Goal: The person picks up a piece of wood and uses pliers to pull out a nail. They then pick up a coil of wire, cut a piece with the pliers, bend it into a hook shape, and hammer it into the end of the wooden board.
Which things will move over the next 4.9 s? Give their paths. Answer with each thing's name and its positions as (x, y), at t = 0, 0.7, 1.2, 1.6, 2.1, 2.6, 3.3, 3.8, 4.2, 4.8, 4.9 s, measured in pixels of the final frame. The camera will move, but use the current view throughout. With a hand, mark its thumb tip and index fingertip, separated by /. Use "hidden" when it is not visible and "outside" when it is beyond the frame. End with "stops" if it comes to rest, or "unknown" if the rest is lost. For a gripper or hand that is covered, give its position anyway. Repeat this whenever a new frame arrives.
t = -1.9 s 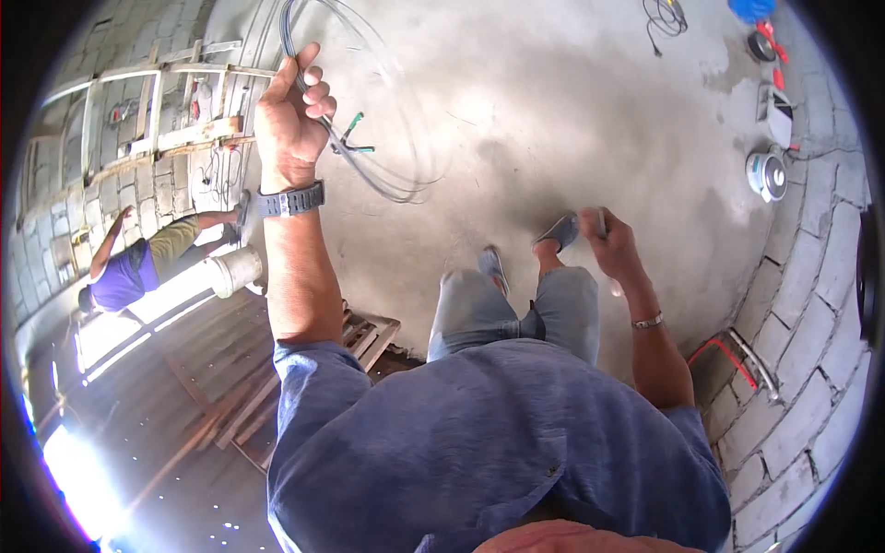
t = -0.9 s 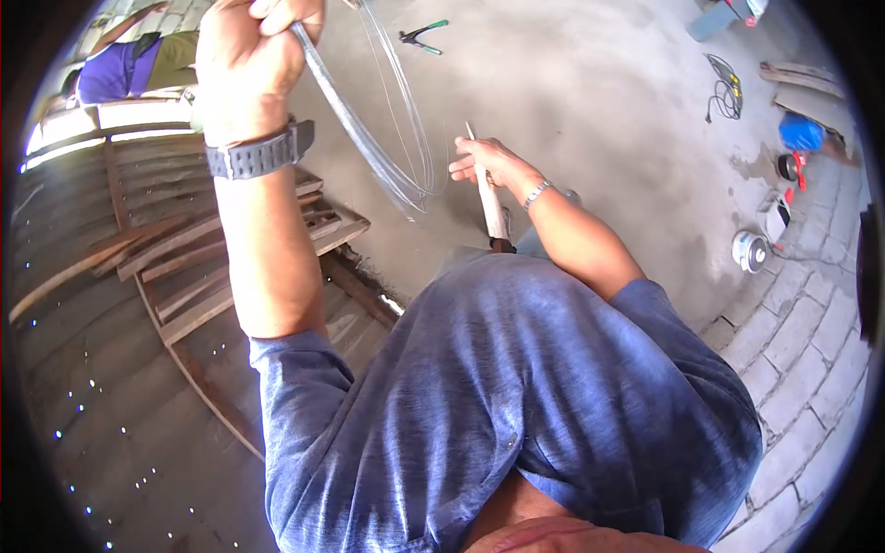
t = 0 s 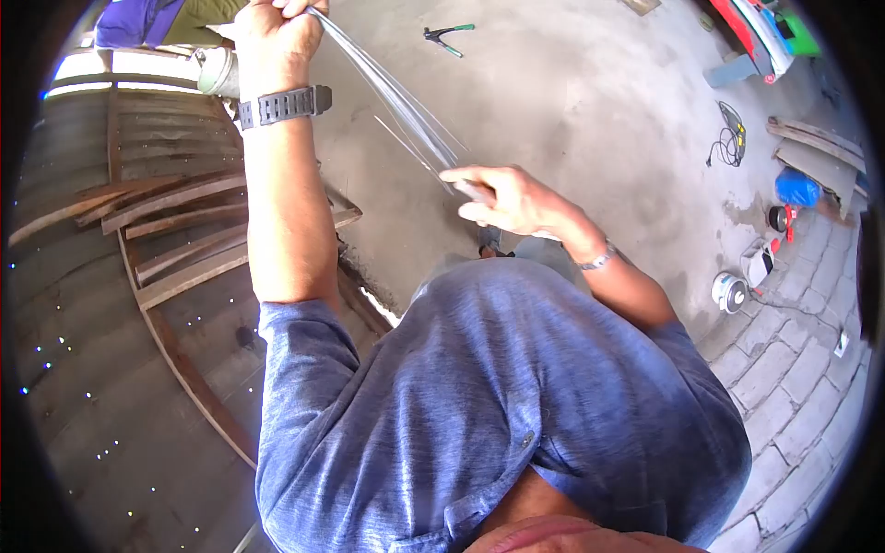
coil of thin metal wire: (394, 97) (409, 77) (459, 177) stops
white-handled pliers: (477, 194) (606, 226) (626, 205) (606, 185) (592, 192) (591, 205) (550, 208) (527, 204) (553, 182) (509, 178) (508, 179)
left hand: outside (293, 29)/(292, 28) (550, 203)/(544, 228) (487, 181)/(467, 196) (490, 189)/(469, 191) (485, 201)/(461, 207) (496, 204)/(468, 218) (502, 167)/(512, 145) (465, 89)/(474, 82) (489, 66)/(507, 61) (486, 83)/(496, 69)
right hand: (468, 208)/(453, 180) (578, 194)/(580, 201) (625, 150)/(621, 170) (612, 126)/(609, 138) (596, 144)/(585, 152) (592, 159)/(589, 166) (537, 166)/(536, 173) (509, 166)/(506, 176) (523, 143)/(525, 148) (496, 112)/(486, 130) (492, 117)/(483, 135)

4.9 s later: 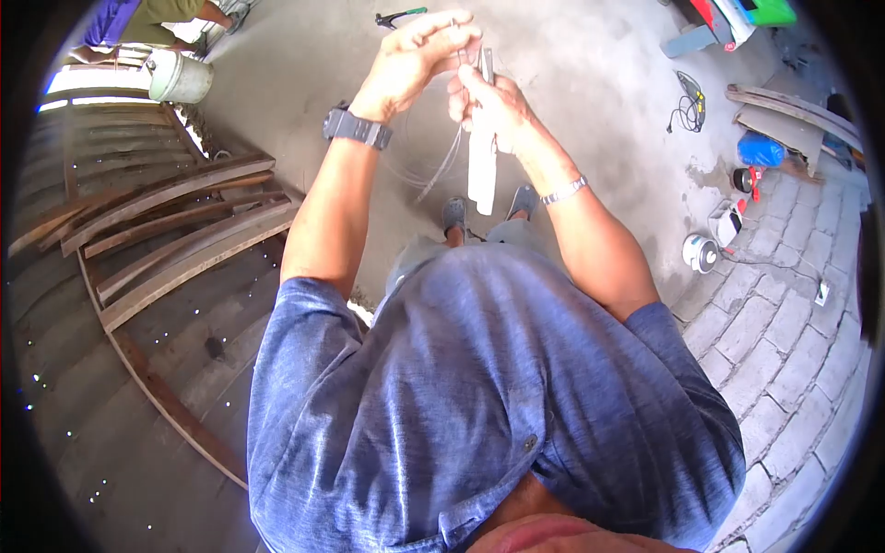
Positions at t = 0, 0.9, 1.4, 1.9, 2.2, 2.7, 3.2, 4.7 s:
white-handled pliers: (483, 134) (457, 117) (484, 127) (522, 93) (554, 98) (550, 186) (497, 117) (495, 125)
left hand: (458, 32)/(466, 21) (446, 64)/(448, 68) (457, 183)/(447, 156) (432, 190)/(428, 181) (397, 158)/(399, 170) (305, 90)/(321, 96) (277, 73)/(298, 75) (339, 86)/(368, 76)
right hand: (463, 69)/(453, 90) (438, 122)/(448, 115) (451, 89)/(452, 94) (511, 39)/(510, 45) (556, 41)/(545, 52) (555, 162)/(522, 168) (535, 149)/(531, 130) (504, 127)/(471, 146)

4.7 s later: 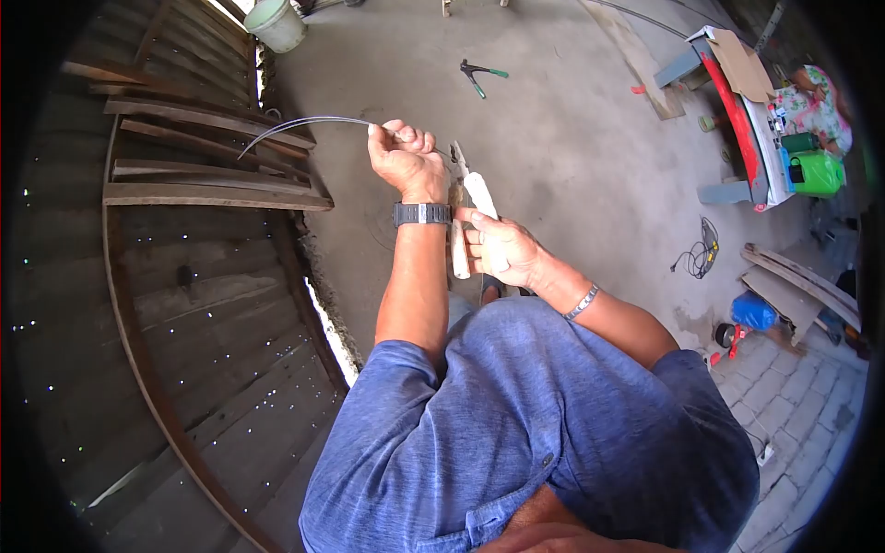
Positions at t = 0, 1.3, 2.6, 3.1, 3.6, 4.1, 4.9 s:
white-handled pliers: (472, 207) (486, 194) (487, 207) (486, 200) (488, 194) (488, 198) (486, 205)
left hand: (371, 126)/(394, 129) (392, 118)/(417, 122) (403, 105)/(429, 111) (404, 104)/(430, 110) (400, 105)/(427, 110) (410, 103)/(434, 110) (411, 103)/(430, 112)
right hand: (475, 212)/(448, 216) (478, 212)/(451, 224) (479, 230)/(464, 242) (475, 224)/(458, 232) (481, 215)/(461, 231) (472, 221)/(465, 235) (473, 230)/(473, 247)

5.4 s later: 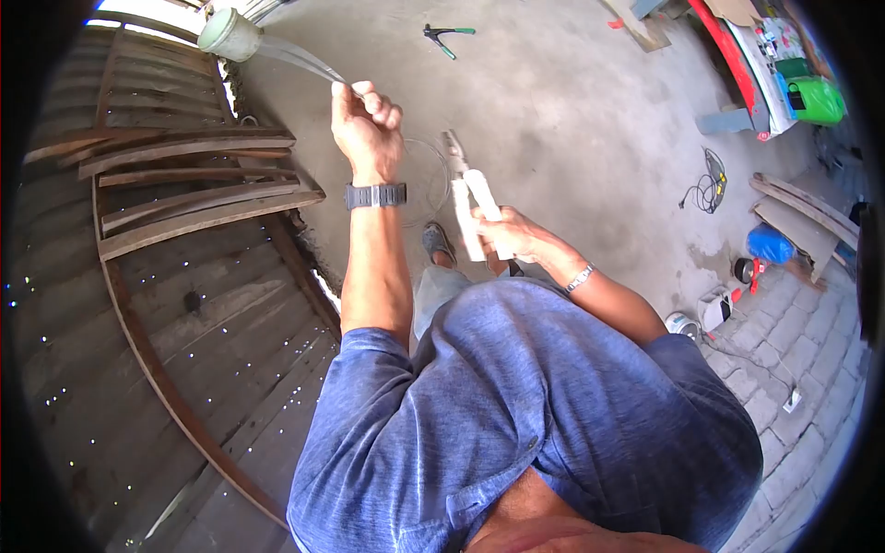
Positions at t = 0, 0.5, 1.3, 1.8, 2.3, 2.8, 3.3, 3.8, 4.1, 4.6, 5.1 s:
white-handled pliers: (469, 194) (554, 90) (448, 156) (481, 160) (451, 223) (453, 219) (454, 210) (457, 213) (463, 214) (463, 219) (470, 222)
short length of wire: (329, 76) (496, 168) (279, 135) (310, 169) (368, 190) (379, 192) (387, 190) (391, 190) (385, 187) (393, 190) (398, 191)
left hand: (337, 85)/(367, 92) (481, 210)/(482, 226) (304, 138)/(288, 121) (312, 187)/(299, 155) (371, 205)/(361, 187) (381, 202)/(375, 200) (391, 199)/(388, 203) (396, 195)/(389, 190) (386, 194)/(383, 190) (397, 194)/(397, 189) (401, 196)/(397, 191)
right hand: (474, 220)/(469, 225) (555, 99)/(506, 97) (454, 215)/(439, 193) (492, 228)/(480, 215) (473, 265)/(450, 243) (476, 260)/(457, 237) (476, 255)/(480, 245) (478, 252)/(494, 245) (482, 253)/(475, 237) (482, 260)/(477, 243) (478, 253)/(484, 245)

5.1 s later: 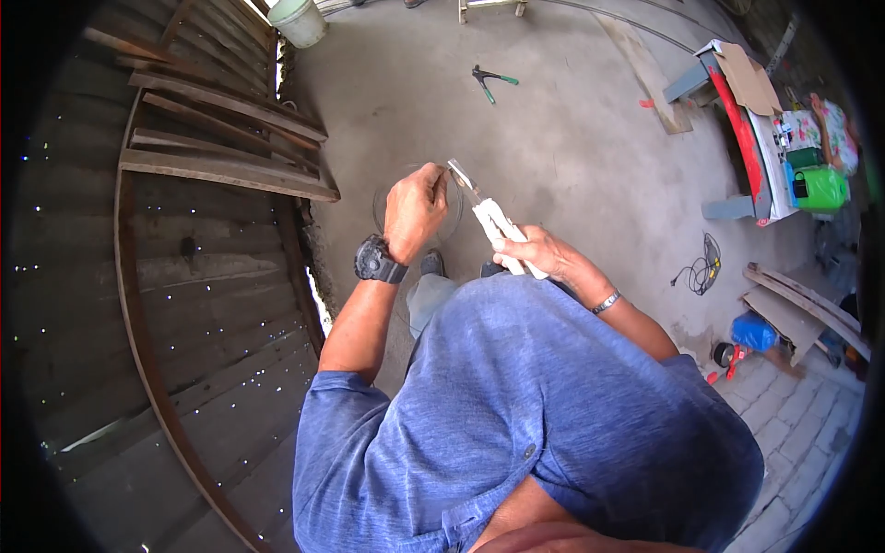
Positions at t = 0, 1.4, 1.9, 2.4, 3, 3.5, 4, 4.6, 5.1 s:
white-handled pliers: (494, 217) (519, 141) (543, 113) (551, 126) (554, 138) (594, 153) (583, 226) (628, 235) (615, 269)
short length of wire: (441, 173) (406, 150) (416, 121) (424, 131) (426, 125) (396, 136) (402, 158) (487, 202) (548, 255)
left hand: (443, 176)/(441, 172) (398, 165)/(399, 158) (388, 169)/(392, 161) (392, 180)/(393, 169) (391, 172)/(391, 162) (376, 172)/(380, 169) (389, 192)/(394, 185) (488, 221)/(502, 215) (524, 257)/(527, 257)
right hand: (496, 242)/(499, 244) (515, 171)/(530, 179) (532, 138)/(537, 151) (542, 139)/(543, 155) (545, 152)/(542, 168) (594, 170)/(574, 156) (589, 201)/(574, 207) (646, 224)/(626, 241) (614, 275)/(612, 272)

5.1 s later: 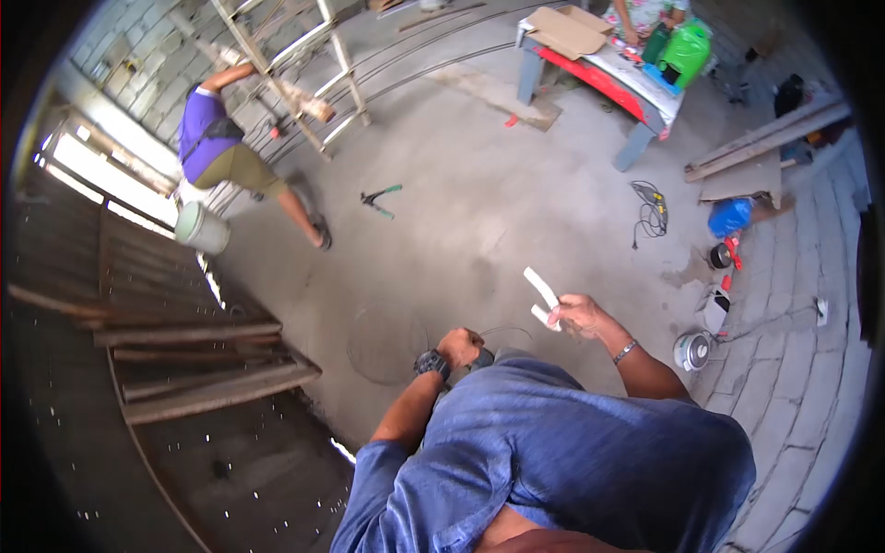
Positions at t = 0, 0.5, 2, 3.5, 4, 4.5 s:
white-handled pliers: (550, 304) (551, 333) hidden hidden hidden (500, 398)
left hand: (477, 346)/(481, 342) (499, 361)/(500, 357) (376, 438)/(378, 436) (362, 497)/(365, 498) (363, 508)/(366, 510) (355, 528)/(358, 530)
right hand: (552, 311)/(551, 307) (552, 329)/(550, 331) unknown

